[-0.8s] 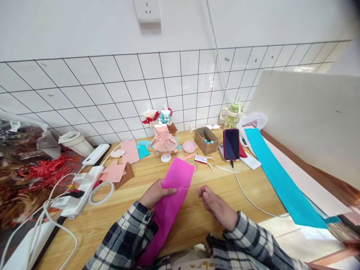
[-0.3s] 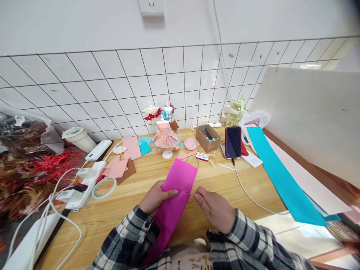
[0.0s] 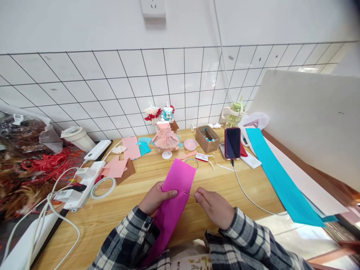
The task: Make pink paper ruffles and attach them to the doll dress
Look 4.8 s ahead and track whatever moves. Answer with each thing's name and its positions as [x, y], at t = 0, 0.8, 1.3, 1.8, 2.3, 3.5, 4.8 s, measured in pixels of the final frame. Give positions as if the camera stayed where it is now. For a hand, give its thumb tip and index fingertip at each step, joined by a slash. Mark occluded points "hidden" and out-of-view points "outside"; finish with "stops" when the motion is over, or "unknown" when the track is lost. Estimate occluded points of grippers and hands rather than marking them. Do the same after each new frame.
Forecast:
magenta paper strip: [170, 206] [168, 205] [165, 204] [164, 204] [165, 205] [158, 203] [166, 209]
small metal blade: [191, 194] [187, 189] [182, 190] [180, 189] [181, 189] [188, 192] [182, 196]
left hand: [179, 193]/[180, 190] [178, 191]/[180, 187] [174, 189]/[176, 186] [174, 189]/[176, 186] [175, 190]/[178, 188] [168, 186]/[169, 183] [175, 198]/[177, 192]
right hand: [195, 194]/[197, 203] [186, 187]/[188, 195] [182, 186]/[185, 194] [179, 186]/[185, 193] [180, 187]/[188, 194] [188, 192]/[189, 198] [182, 193]/[184, 205]

